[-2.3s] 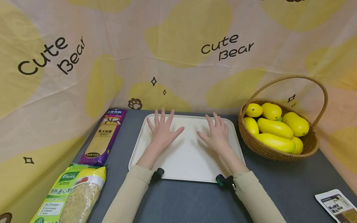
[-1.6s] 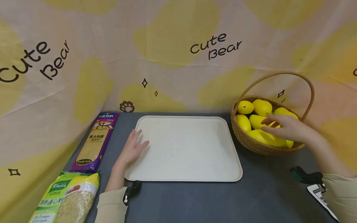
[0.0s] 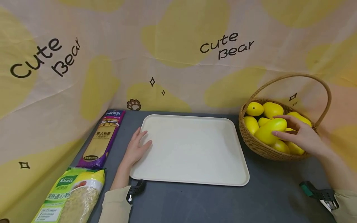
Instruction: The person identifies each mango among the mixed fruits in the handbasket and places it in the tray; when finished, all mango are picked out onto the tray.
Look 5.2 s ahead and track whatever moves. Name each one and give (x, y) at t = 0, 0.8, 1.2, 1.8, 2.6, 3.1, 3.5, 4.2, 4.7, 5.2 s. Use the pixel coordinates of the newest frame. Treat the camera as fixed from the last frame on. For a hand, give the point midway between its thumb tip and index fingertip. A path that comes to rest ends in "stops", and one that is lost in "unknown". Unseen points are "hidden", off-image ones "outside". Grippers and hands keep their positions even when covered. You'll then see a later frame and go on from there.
yellow mango: (271, 131) (199, 127) (175, 133) (169, 132) (166, 131) (163, 130) (159, 126) stops
right hand: (273, 125) (205, 117) (178, 122) (168, 123) (167, 121) (159, 129) (155, 126) (156, 126) (163, 124) (185, 128)

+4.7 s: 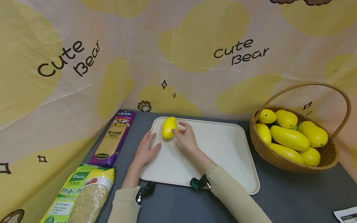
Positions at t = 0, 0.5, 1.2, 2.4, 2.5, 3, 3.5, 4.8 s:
yellow mango: (289, 138) (289, 138) (289, 138) (289, 137) (289, 136) (288, 132) (257, 127) (195, 130)
right hand: (174, 126) (196, 131) (263, 127) (287, 136) (288, 136) (288, 133) (260, 127) (195, 128)

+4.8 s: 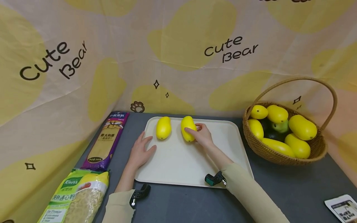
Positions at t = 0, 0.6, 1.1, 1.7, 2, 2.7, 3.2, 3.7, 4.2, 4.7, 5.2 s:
right hand: (189, 127) (186, 127) (185, 127) (184, 128) (189, 126) (212, 128) (252, 115) (274, 107) (272, 112) (271, 113) (281, 108)

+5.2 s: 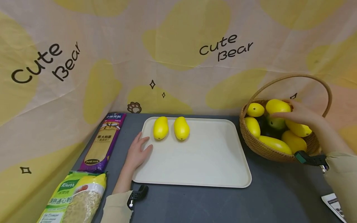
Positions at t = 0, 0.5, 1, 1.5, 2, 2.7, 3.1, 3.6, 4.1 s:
yellow mango: (278, 108) (274, 115) (246, 127) (218, 134) (208, 131) (202, 128) stops
right hand: (277, 106) (273, 114) (244, 128) (217, 134) (207, 130) (200, 127) (200, 128) (200, 129) (203, 128)

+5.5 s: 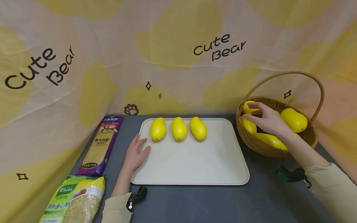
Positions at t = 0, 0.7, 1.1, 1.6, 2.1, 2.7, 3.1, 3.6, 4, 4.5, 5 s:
yellow mango: (250, 107) (251, 108) (250, 108) (251, 107) (258, 106) (260, 120) (240, 128) (221, 132) (218, 131) (216, 130) (216, 128)
right hand: (244, 110) (252, 104) (248, 104) (248, 104) (258, 103) (263, 119) (242, 129) (222, 132) (218, 131) stops

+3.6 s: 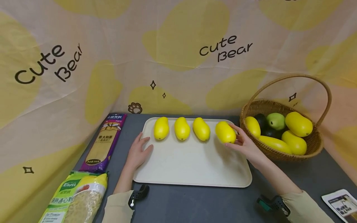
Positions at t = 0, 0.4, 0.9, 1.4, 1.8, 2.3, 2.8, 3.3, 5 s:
right hand: (226, 133) (221, 132) (219, 130) (219, 130) (219, 131) (224, 131) (224, 138) (231, 143) unknown

